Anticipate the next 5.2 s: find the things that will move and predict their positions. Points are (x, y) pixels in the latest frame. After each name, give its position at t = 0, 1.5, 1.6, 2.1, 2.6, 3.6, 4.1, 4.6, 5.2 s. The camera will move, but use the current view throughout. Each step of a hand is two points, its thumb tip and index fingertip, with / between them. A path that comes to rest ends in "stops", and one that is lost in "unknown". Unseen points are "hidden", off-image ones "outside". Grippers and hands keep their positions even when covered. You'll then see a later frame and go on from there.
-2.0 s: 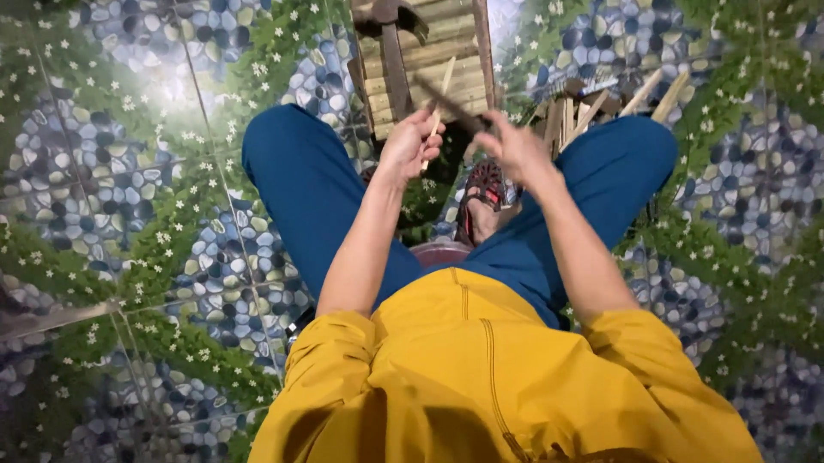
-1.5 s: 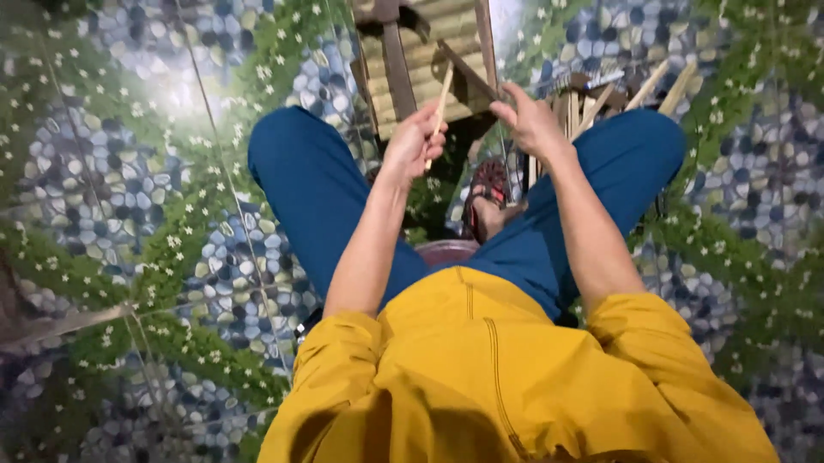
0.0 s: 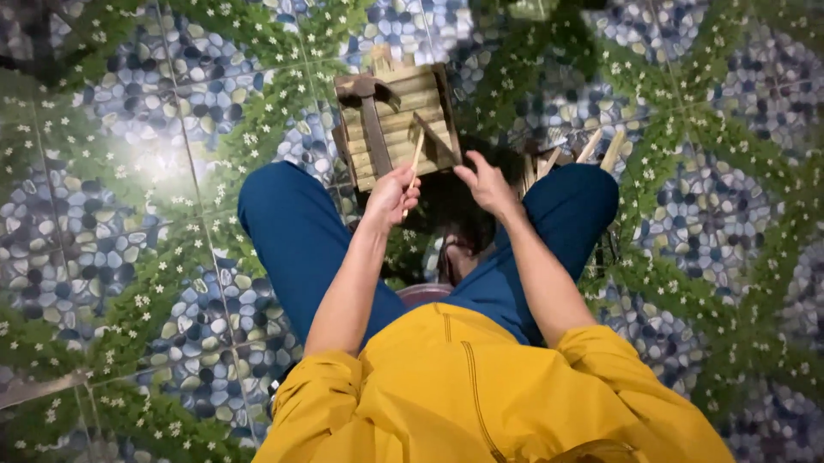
flat metal file: (445, 148) (439, 152) (431, 168) (450, 147) (440, 157) (442, 158) (440, 158) (444, 157) (430, 172)
left hand: (412, 170)/(413, 163) (402, 177)/(406, 161) (404, 172)/(399, 165) (405, 175)/(411, 160) (403, 172)/(406, 158) (406, 170)/(404, 157) (404, 173)/(402, 159) (407, 174)/(403, 158) (406, 172)/(402, 178)
right hand: (456, 166)/(467, 152) (450, 168)/(467, 177) (445, 182)/(457, 186) (455, 160)/(470, 169) (452, 173)/(467, 182) (452, 174)/(468, 181) (449, 173)/(466, 177) (449, 172)/(472, 161) (442, 187)/(461, 184)

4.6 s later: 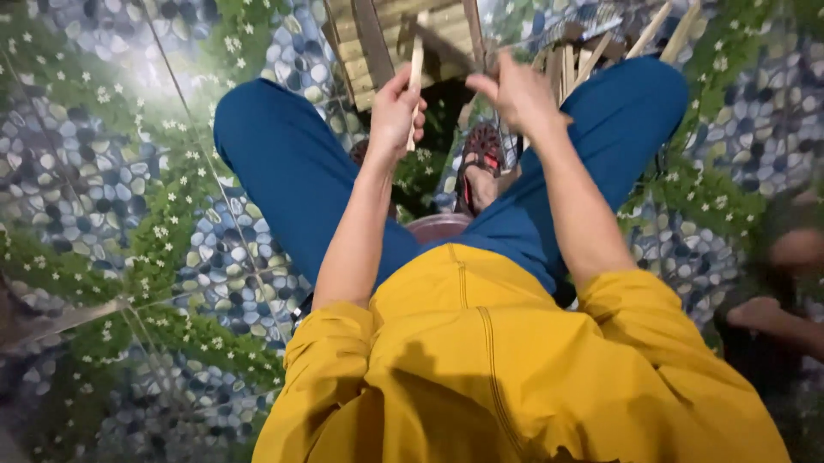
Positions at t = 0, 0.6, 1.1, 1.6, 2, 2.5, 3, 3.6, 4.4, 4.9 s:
flat metal file: (461, 60) (442, 83) (473, 43) (456, 52) (449, 58) (461, 55) (463, 53) (476, 70) (440, 82) (446, 59)
left hand: (415, 87)/(408, 64) (413, 84)/(407, 93) (416, 86)/(419, 68) (414, 81)/(418, 64) (414, 81)/(416, 64) (407, 80)/(410, 65) (412, 80)/(423, 70) (417, 52)/(412, 26) (413, 77)/(415, 64) (410, 78)/(409, 58)
right hand: (466, 82)/(496, 64) (458, 103)/(482, 96) (476, 60)/(503, 64) (466, 71)/(488, 81) (465, 81)/(483, 87) (476, 76)/(484, 66) (473, 75)/(482, 66) (459, 80)/(450, 88) (458, 107)/(449, 81) (461, 82)/(455, 56)

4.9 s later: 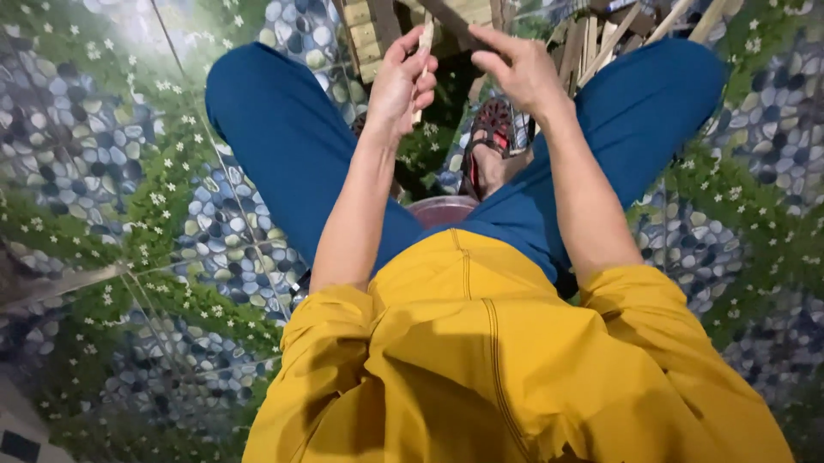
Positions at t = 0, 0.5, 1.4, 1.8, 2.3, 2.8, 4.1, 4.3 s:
flat metal file: (463, 30) (471, 19) (467, 18) (461, 42) (466, 45) (457, 48) (470, 28) (457, 49)
right hand: (478, 56)/(473, 26) (481, 42)/(479, 13) (482, 52)/(479, 27) (478, 76)/(474, 49) (474, 75)/(473, 48) (473, 83)/(470, 59) (486, 59)/(485, 37) (477, 80)/(476, 53)

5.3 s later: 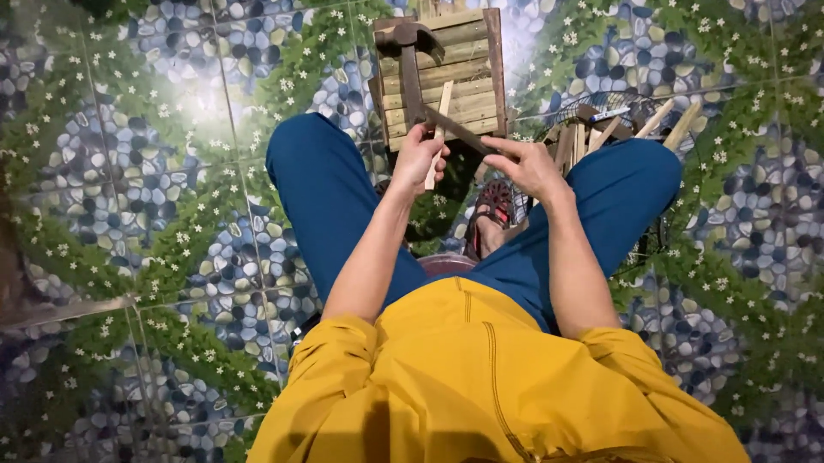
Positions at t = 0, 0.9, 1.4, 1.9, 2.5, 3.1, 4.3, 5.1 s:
flat metal file: (467, 136) (480, 122) (481, 119) (483, 122) (470, 138) (485, 118) (469, 135) (501, 118)
left hand: (441, 138)/(436, 125) (439, 140)/(435, 124) (438, 141)/(433, 125) (446, 145)/(446, 148) (446, 143)/(440, 131) (447, 145)/(452, 140) (439, 146)/(441, 125) (449, 156)/(449, 136)
right hand: (487, 160)/(485, 141) (489, 144)/(491, 127) (485, 148)/(489, 128) (494, 145)/(496, 127) (485, 158)/(483, 138) (494, 141)/(498, 121) (484, 154)/(484, 134) (501, 130)/(505, 103)

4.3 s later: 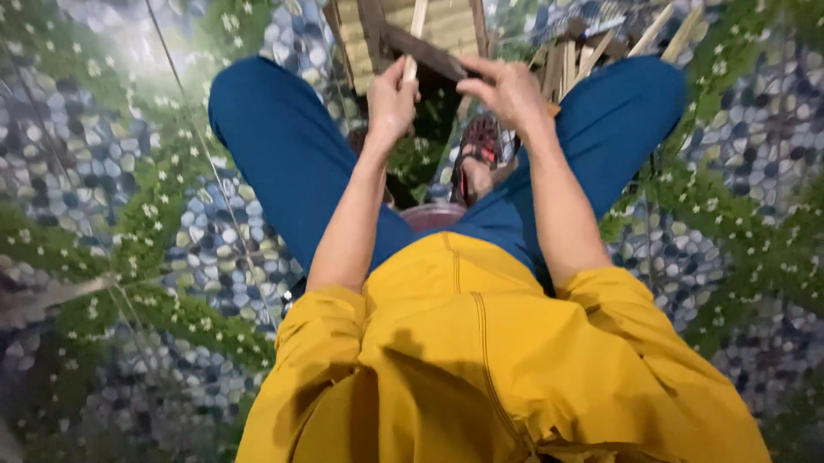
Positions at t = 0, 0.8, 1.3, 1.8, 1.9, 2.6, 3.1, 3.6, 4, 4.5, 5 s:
flat metal file: (443, 62) (478, 36) (474, 42) (469, 41) (455, 51) (485, 39) (473, 48) (478, 41) (468, 46) (453, 57) (449, 71)
left hand: (409, 78)/(409, 52) (422, 89)/(420, 64) (414, 82)/(412, 56) (412, 77)/(411, 56) (406, 72)/(406, 50) (412, 79)/(416, 56) (414, 79)/(414, 54) (411, 74)/(408, 50) (416, 74)/(409, 52) (414, 72)/(406, 51) (415, 76)/(395, 56)
right hand: (462, 84)/(460, 58) (479, 51)/(483, 16) (479, 64)/(487, 36) (475, 61)/(483, 29) (468, 74)/(476, 38) (485, 52)/(497, 22) (478, 64)/(484, 32) (485, 62)/(495, 28) (476, 65)/(481, 35) (464, 78)/(471, 43) (461, 93)/(468, 53)

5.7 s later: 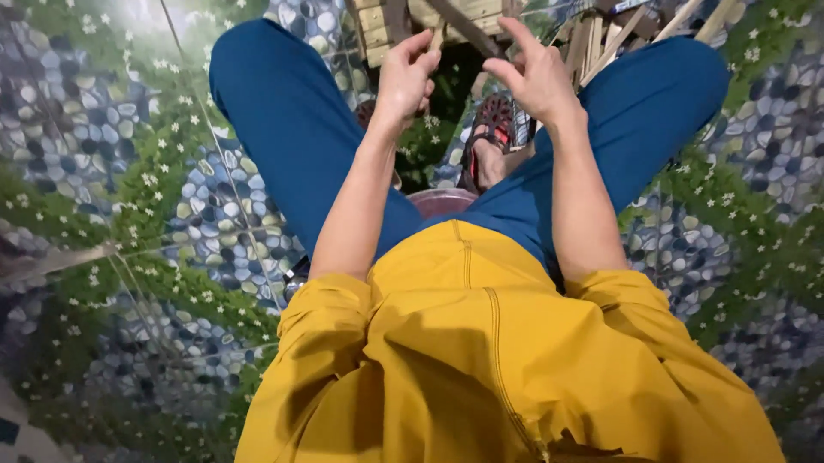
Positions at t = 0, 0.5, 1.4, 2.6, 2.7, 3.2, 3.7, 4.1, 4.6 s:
pale bamboo strip: (433, 54) (442, 50) (442, 44) (440, 26) (443, 27) (448, 33) (444, 24) (448, 37) (447, 25)
flat metal file: (478, 39) (496, 18) (517, 9) (462, 42) (470, 38) outside (482, 14) outside (479, 16)
left hand: (434, 54)/(435, 38) (439, 55)/(441, 33) (436, 52)/(442, 31) (433, 52)/(421, 52) (433, 52)/(426, 38) (439, 51)/(440, 30) (435, 43)/(436, 28) (439, 47)/(446, 30) (438, 41)/(443, 38)
right hand: (491, 61)/(500, 19) (495, 48)/(502, 13) (509, 24)/outside (479, 65)/(489, 21) (484, 58)/(494, 21) (511, 17)/outside (487, 47)/(500, 8) (504, 20)/outside (489, 44)/(496, 15)

